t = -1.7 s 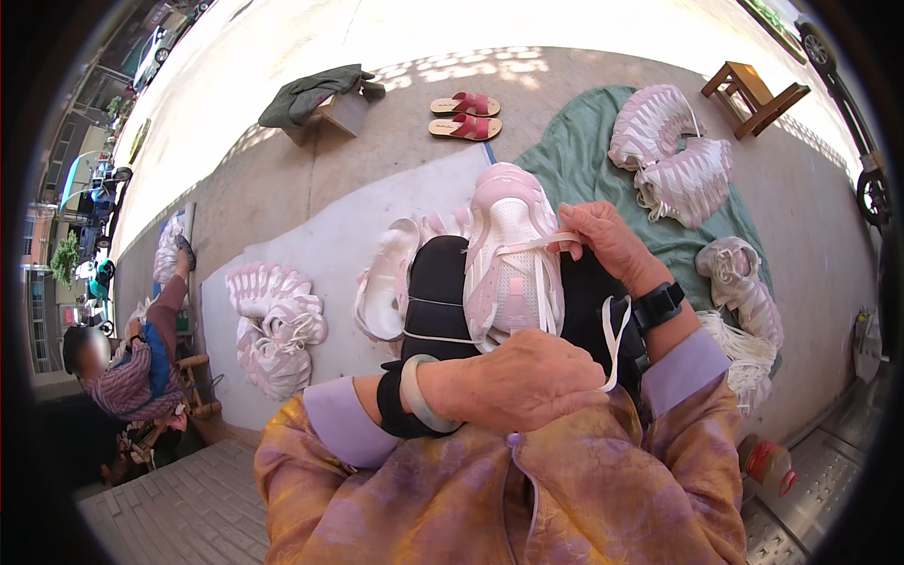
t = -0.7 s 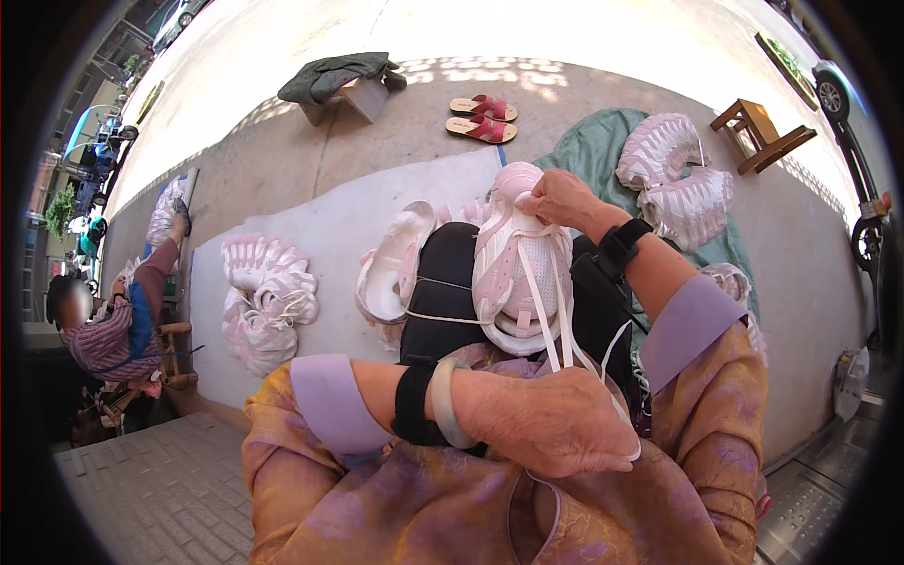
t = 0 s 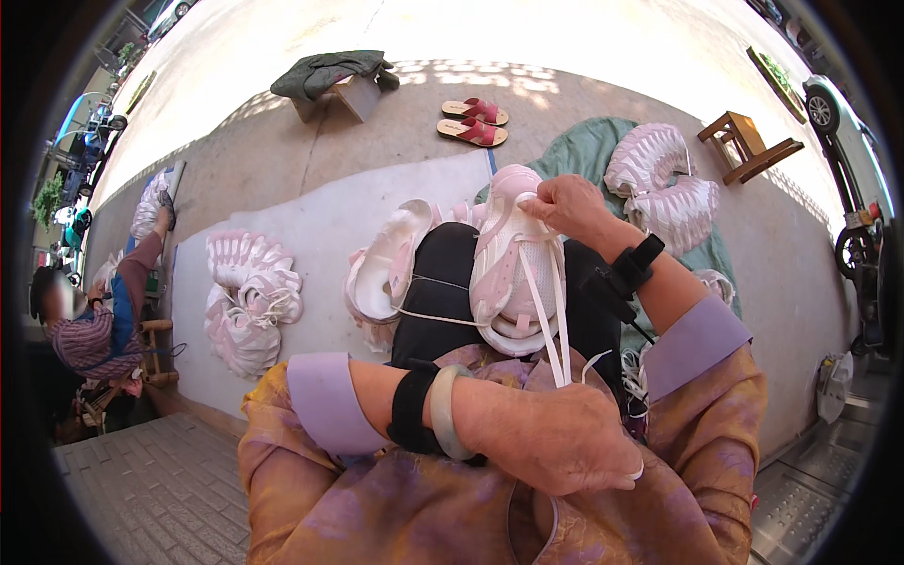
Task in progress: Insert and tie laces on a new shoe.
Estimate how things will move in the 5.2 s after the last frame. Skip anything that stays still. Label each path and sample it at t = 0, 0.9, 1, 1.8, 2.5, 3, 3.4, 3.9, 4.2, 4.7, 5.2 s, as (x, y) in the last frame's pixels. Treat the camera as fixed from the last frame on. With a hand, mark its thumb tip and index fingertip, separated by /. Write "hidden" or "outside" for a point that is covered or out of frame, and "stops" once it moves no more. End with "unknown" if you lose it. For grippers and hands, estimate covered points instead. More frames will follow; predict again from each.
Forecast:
white flat shoelace: (547, 308) (546, 308) (547, 307) (543, 309) (557, 327) (535, 299) (546, 305) (546, 312) (549, 305) (586, 336) (585, 323)
left hand: (615, 485)/(591, 470) (620, 477)/(592, 459) (618, 476)/(591, 460) (591, 473)/(587, 453) (617, 534)/(602, 512) (501, 315)/(499, 304) (514, 310)/(515, 308) (529, 309)/(525, 311) (525, 316)/(519, 319) (607, 516)/(610, 496) (667, 482)/(666, 465)
right hand: (529, 207)/(548, 219) (523, 217)/(524, 217) (524, 223)/(525, 223) (515, 220)/(517, 216) (516, 225)/(519, 209) (556, 271)/(559, 238) (553, 266)/(530, 236) (557, 268)/(532, 240) (577, 269)/(556, 242) (573, 289)/(567, 280) (543, 303)/(533, 268)

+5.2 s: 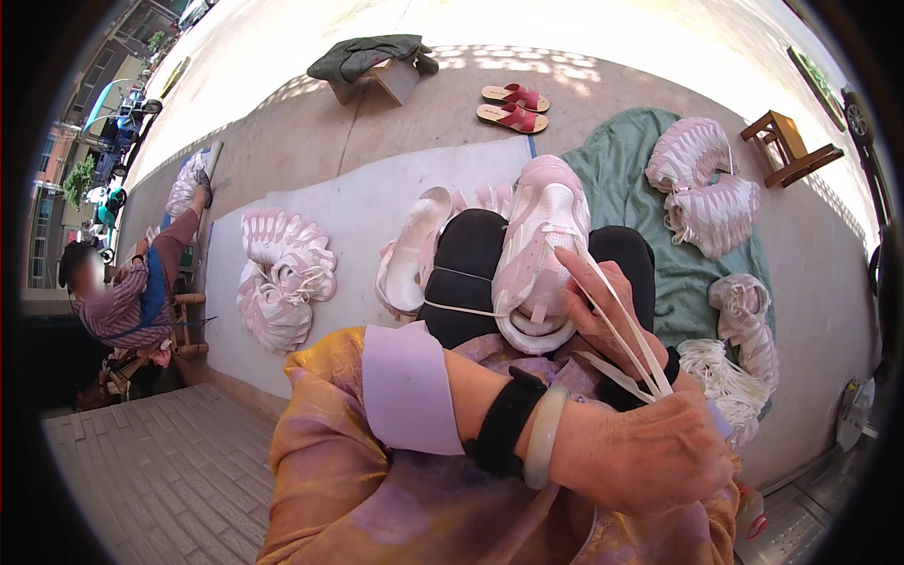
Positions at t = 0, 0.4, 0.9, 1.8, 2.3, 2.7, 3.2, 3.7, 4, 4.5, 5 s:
white flat shoelace: (610, 318) (607, 315) (597, 298) (551, 241) (554, 246) (545, 242) (558, 245) (559, 236) (554, 238) (547, 241) (546, 243)
left hand: (677, 497)/(679, 478) (656, 502)/(655, 485) (638, 490)/(650, 470) (364, 201)/(357, 219) (536, 270)/(543, 231) (520, 264)/(524, 232) (532, 253)/(527, 236) (529, 221)/(531, 219) (498, 251)/(498, 254) (291, 263)/(289, 262) (260, 259)/(263, 275)
right hand: (571, 294)/(561, 256) (563, 300)/(557, 257) (556, 312)/(561, 302) (638, 296)/(643, 276) (560, 270)/(570, 252) (558, 265)/(562, 253) (596, 268)/(592, 246) (603, 266)/(598, 250) (608, 269)/(603, 256) (739, 322)/(740, 316) (747, 342)/(736, 355)

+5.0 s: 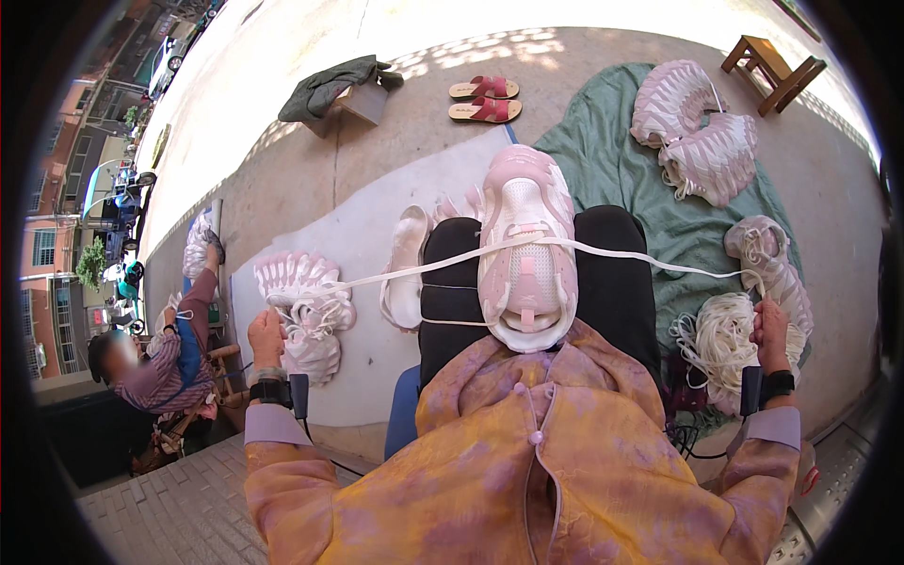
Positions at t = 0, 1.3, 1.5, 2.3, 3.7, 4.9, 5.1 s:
left hand: (270, 309)/(276, 322) (476, 236)/(480, 245) (481, 235)/(482, 246) (494, 242)/(490, 237) (510, 273)/(498, 237) (481, 246)/(471, 228) (473, 229)/(470, 215)
right hand: (769, 294)/(760, 310) (575, 228)/(572, 224) (578, 222)/(576, 219) (561, 238)/(568, 234) (521, 260)/(527, 255) (691, 316)/(696, 308) (644, 284)/(644, 268)

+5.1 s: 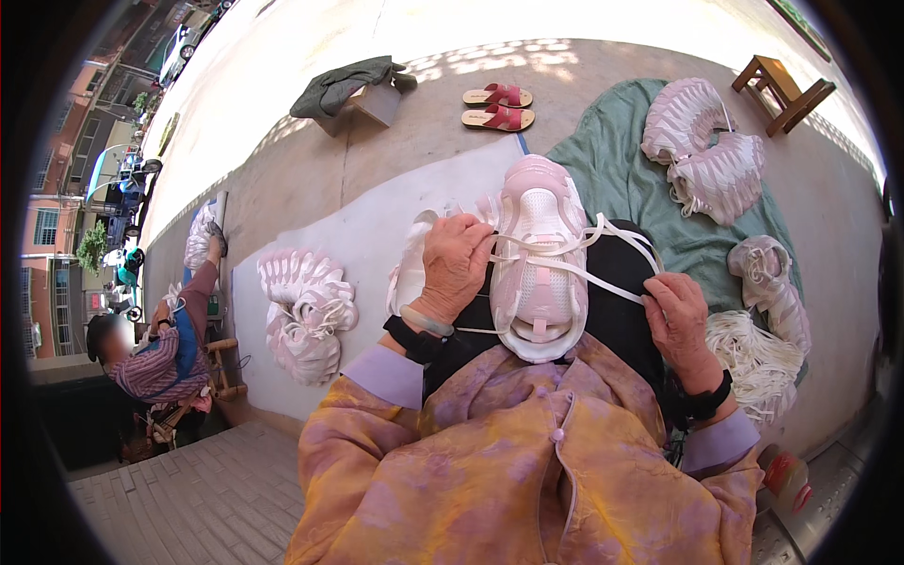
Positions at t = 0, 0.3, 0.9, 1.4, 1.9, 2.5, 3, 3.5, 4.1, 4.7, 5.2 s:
white flat shoelace: (548, 256) (547, 255) (562, 260) (589, 236) (579, 239) (557, 246) (511, 253) (545, 256) (537, 257) (531, 259) (526, 258)
left hand: (487, 238)/(484, 224) (488, 236)/(493, 234) (520, 262)/(513, 253) (556, 265)/(553, 254) (557, 268)/(556, 252) (514, 271)/(509, 264) (327, 333)/(322, 333) (515, 264)/(501, 261) (522, 282)/(509, 283) (440, 286)/(427, 289) (419, 297)/(407, 309)
right hand: (651, 299)/(652, 283) (599, 288)/(594, 268) (703, 305)/(705, 301) (562, 302)/(571, 247) (569, 281)/(572, 253) (576, 275)/(571, 239) (571, 276)/(591, 236) (582, 236)/(574, 232) (553, 254)/(573, 269) (558, 249)/(575, 257) (560, 306)/(570, 290)

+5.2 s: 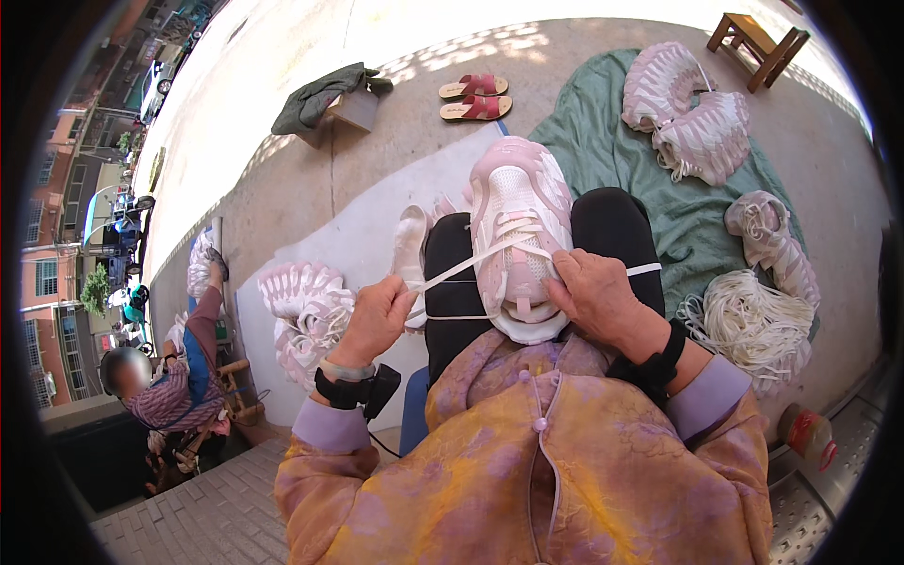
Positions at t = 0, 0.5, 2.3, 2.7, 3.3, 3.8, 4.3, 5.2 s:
white flat shoelace: (511, 239) (513, 233) (524, 224) (520, 229) (519, 231) (513, 231) (516, 225) (525, 228)
left hand: (411, 292)/(401, 304) (425, 290)/(419, 300) (473, 210)/(489, 229) (463, 235)/(472, 243) (462, 238)/(466, 241) (480, 233)/(476, 237) (495, 249)/(498, 256) (490, 242)/(493, 245)
right hand: (551, 284)/(560, 266) (555, 273)/(569, 266) (566, 221)/(561, 222) (567, 222)/(559, 221) (561, 238)/(564, 231) (515, 277)/(521, 265) (520, 269)/(526, 263) (576, 239)/(577, 238)

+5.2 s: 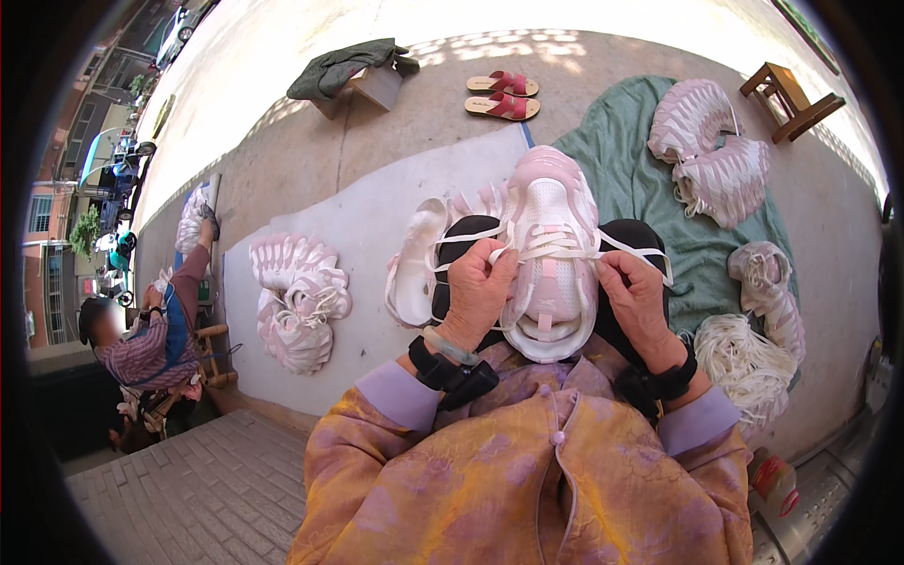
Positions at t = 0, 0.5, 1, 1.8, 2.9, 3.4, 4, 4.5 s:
left hand: (513, 254)/(515, 257) (534, 279)/(509, 251) (531, 292)/(518, 251) (527, 286)/(516, 255) (480, 237)/(483, 239) (529, 284)/(525, 275) (531, 282)/(527, 269) (532, 283)/(536, 273)
right hand: (600, 266)/(600, 265) (601, 264)/(603, 259) (542, 274)/(546, 269) (705, 249)/(707, 248) (576, 299)/(583, 271) (587, 291)/(579, 267) stops

